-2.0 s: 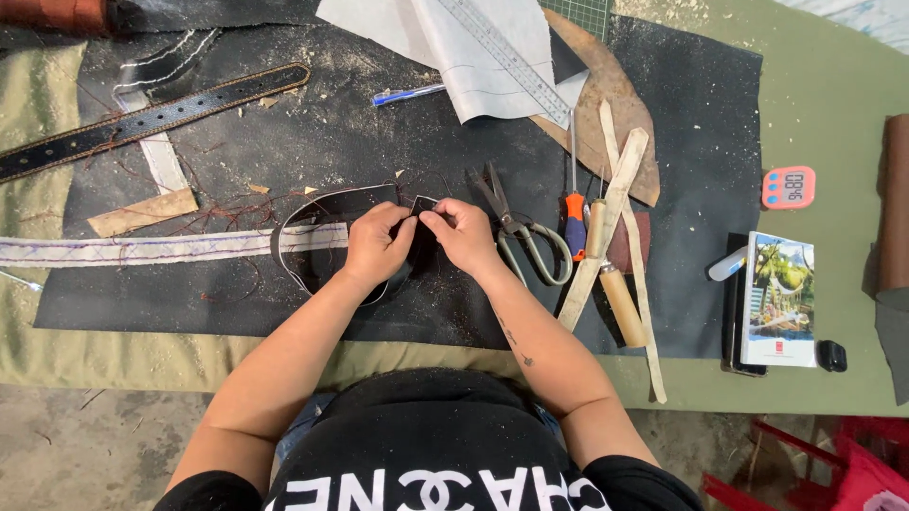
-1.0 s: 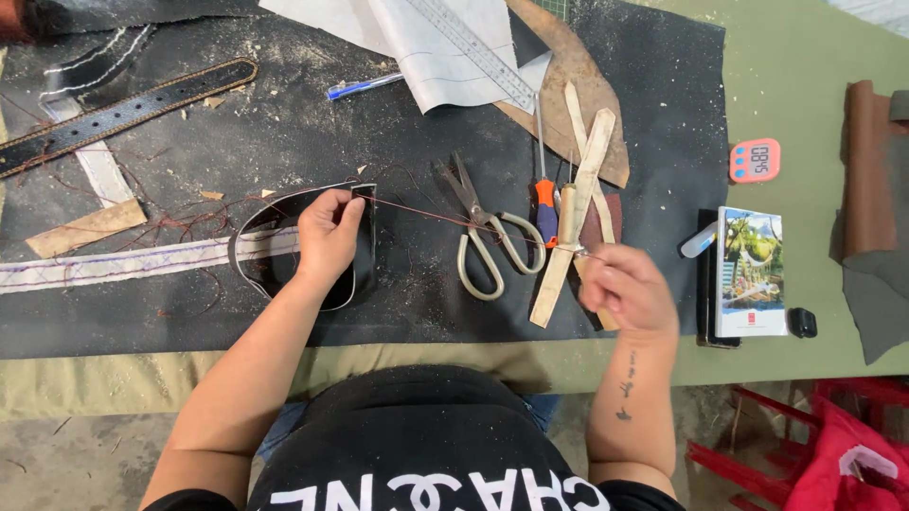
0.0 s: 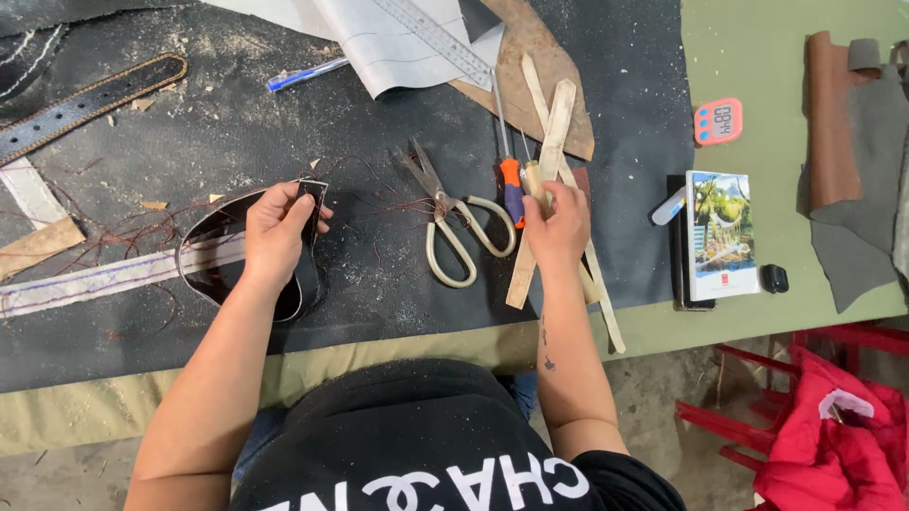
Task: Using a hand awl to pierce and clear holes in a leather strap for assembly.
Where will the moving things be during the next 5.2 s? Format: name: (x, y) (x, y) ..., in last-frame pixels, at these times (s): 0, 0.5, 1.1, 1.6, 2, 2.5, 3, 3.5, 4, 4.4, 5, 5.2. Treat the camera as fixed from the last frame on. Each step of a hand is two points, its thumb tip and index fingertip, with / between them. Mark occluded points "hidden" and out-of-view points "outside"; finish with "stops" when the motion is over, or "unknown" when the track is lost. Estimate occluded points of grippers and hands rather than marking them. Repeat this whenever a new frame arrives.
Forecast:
wooden-handled awl: (534, 175) (527, 174) (377, 176) (363, 192) (344, 215) (342, 220) (339, 220) (338, 219) stops
left hand: (310, 197)/(316, 194) (319, 197)/(328, 191) (331, 213)/(337, 208) (303, 193)/(311, 187) (289, 186)/(295, 177) (288, 187)/(295, 178) (290, 188)/(293, 175) (290, 186)/(293, 176) (290, 187)/(294, 176) (289, 190)/(293, 181) (277, 188)/(284, 180) (279, 186)/(286, 178)
right hand: (526, 199)/(542, 188) (519, 200)/(534, 187) (365, 202)/(365, 194) (362, 208)/(361, 196) (347, 231)/(344, 199) (350, 234)/(343, 207) (350, 233)/(340, 205) (351, 231)/(338, 203) (352, 232)/(334, 203) (345, 233)/(327, 207) (336, 224)/(320, 202) (342, 220)/(329, 203)

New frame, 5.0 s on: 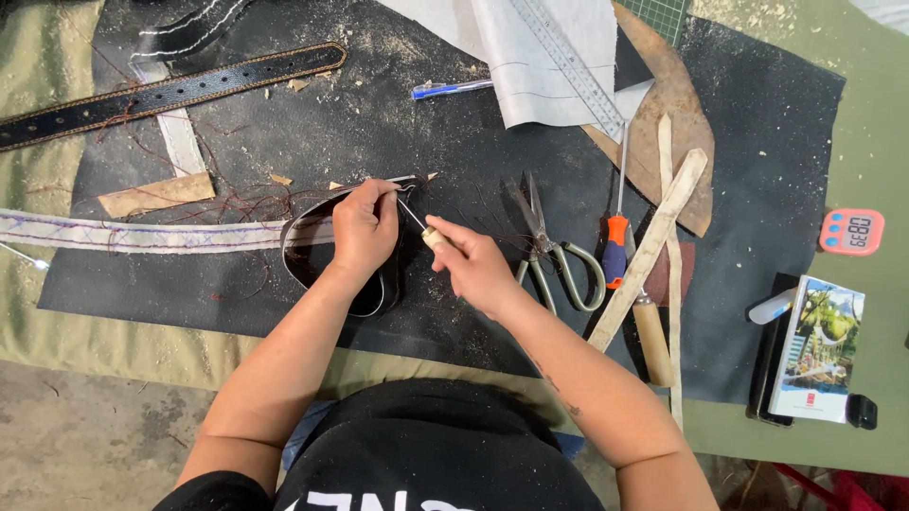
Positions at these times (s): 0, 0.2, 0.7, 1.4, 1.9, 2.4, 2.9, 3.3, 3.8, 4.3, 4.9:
black leather strap: (338, 248) (338, 247) (341, 245) (341, 245) (343, 248) (359, 242) stops
wooden-handled awl: (432, 237) (437, 239) (442, 235) (442, 237) (440, 233) (479, 272) (466, 268) stops
left hand: (389, 193)/(398, 187) (393, 192)/(402, 186) (396, 190)/(402, 184) (399, 194)/(404, 188) (397, 194)/(404, 194) (426, 220)/(438, 215) (435, 233)/(435, 229) (432, 231)/(434, 228) stops
right hand: (440, 245)/(428, 218) (446, 243)/(434, 219) (441, 247)/(434, 212) (446, 253)/(434, 220) (447, 243)/(432, 215) (483, 283)/(469, 250) (473, 287)/(461, 255) (476, 274)/(458, 253) (467, 281)/(455, 252) (469, 273)/(456, 251) (471, 268)/(455, 247)

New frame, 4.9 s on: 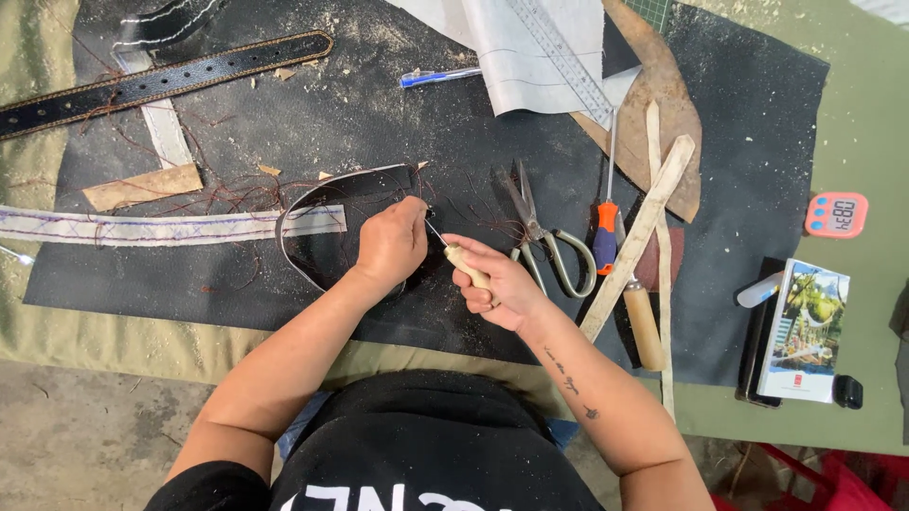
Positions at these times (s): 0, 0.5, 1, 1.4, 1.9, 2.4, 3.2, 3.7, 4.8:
left hand: (421, 217)/(422, 212) (419, 218)/(421, 213) (420, 216)/(423, 210) (408, 200)/(414, 177) (409, 200)/(430, 179) (412, 198)/(424, 193) (416, 210)/(414, 201) (420, 209)/(423, 205) (423, 223)/(428, 228)

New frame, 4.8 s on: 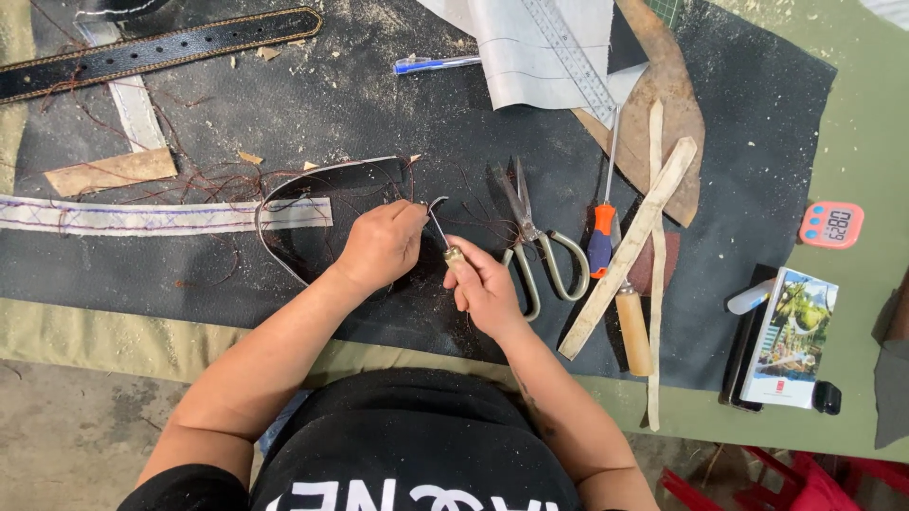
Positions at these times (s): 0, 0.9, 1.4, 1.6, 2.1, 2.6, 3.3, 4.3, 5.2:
wooden-handled awl: (453, 257) (445, 240) (438, 241) (437, 243) (434, 246) (431, 253) (440, 257) (447, 255) (443, 246)
left hand: (414, 220)/(419, 225) (400, 193)/(404, 185) (421, 209)/(418, 194) (414, 203)/(416, 195) (411, 204)/(416, 203) (405, 207)/(413, 210) (408, 198)/(413, 198) (388, 179)/(396, 175) (401, 191)/(409, 182)
right hand: (458, 262)/(448, 238) (448, 246)/(438, 221) (438, 248)/(435, 222) (434, 251)/(432, 227) (429, 252)/(424, 221) (426, 262)/(426, 221) (436, 263)/(429, 225) (441, 262)/(436, 225) (438, 253)/(431, 220)

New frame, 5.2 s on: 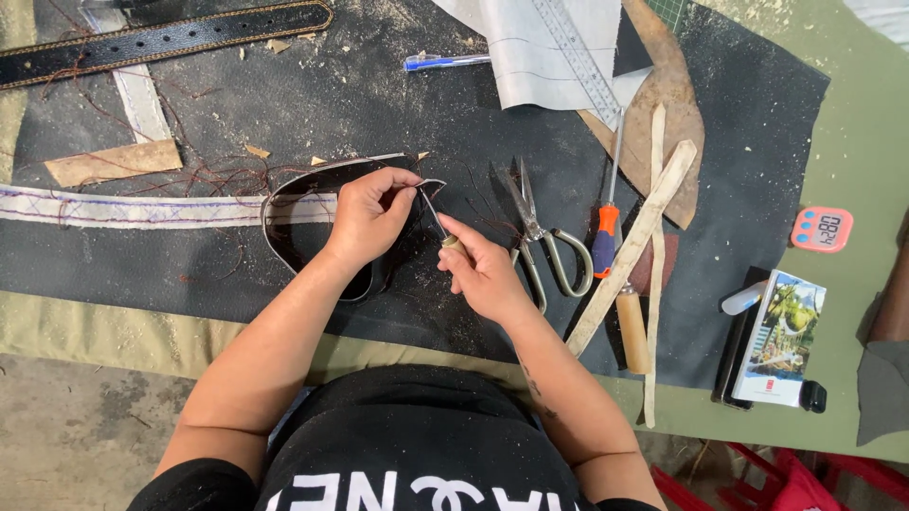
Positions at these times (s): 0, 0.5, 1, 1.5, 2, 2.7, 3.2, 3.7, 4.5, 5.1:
left hand: (411, 189)/(419, 180) (415, 187)/(421, 184) (411, 194)/(416, 193) (411, 201)/(418, 199) (416, 207)/(428, 206) (405, 182)/(412, 166) (414, 190)/(419, 184) (421, 210)/(430, 206) (426, 207)/(425, 195) (417, 212)/(424, 212)
right hand: (446, 251)/(440, 218) (441, 261)/(438, 218) (442, 257)/(441, 226) (448, 254)/(429, 226) (445, 253)/(433, 223) (452, 249)/(442, 219) (452, 253)/(441, 223) (459, 263)/(447, 233) (448, 262)/(443, 231) (438, 277)/(437, 235)

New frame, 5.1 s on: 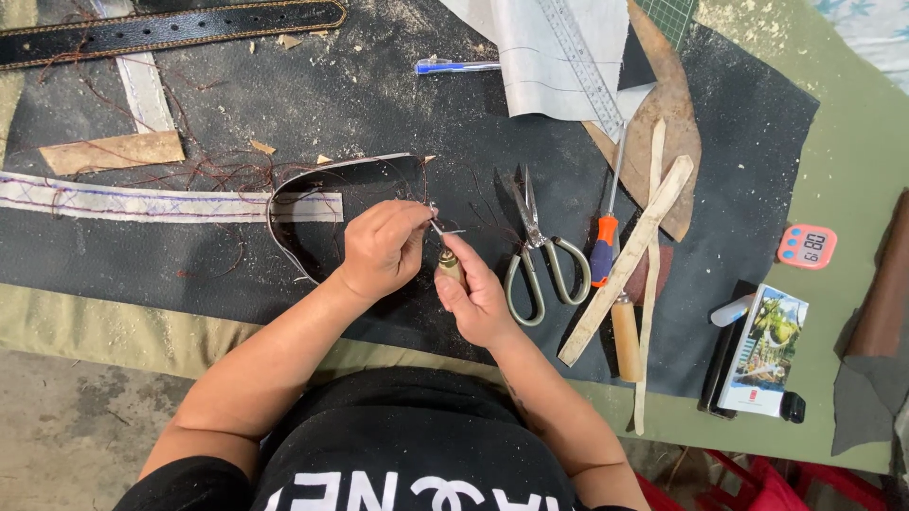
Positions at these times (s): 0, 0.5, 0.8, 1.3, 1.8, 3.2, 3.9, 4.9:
wooden-handled awl: (449, 261) (444, 275) (445, 277) (445, 280) (447, 281) (450, 263) (452, 267) (462, 277)
left hand: (425, 217)/(433, 216) (421, 228)/(430, 232) (420, 230)/(427, 236) (419, 231)/(427, 236) (419, 231)/(429, 235) (422, 196)/(428, 197) (399, 173)/(404, 178) (404, 185)/(411, 184)
right hand: (443, 281)/(443, 239) (437, 292)/(443, 255) (436, 294)/(442, 258) (437, 294)/(440, 259) (440, 291)/(441, 258) (449, 275)/(441, 233) (446, 281)/(446, 243) (461, 282)/(443, 262)

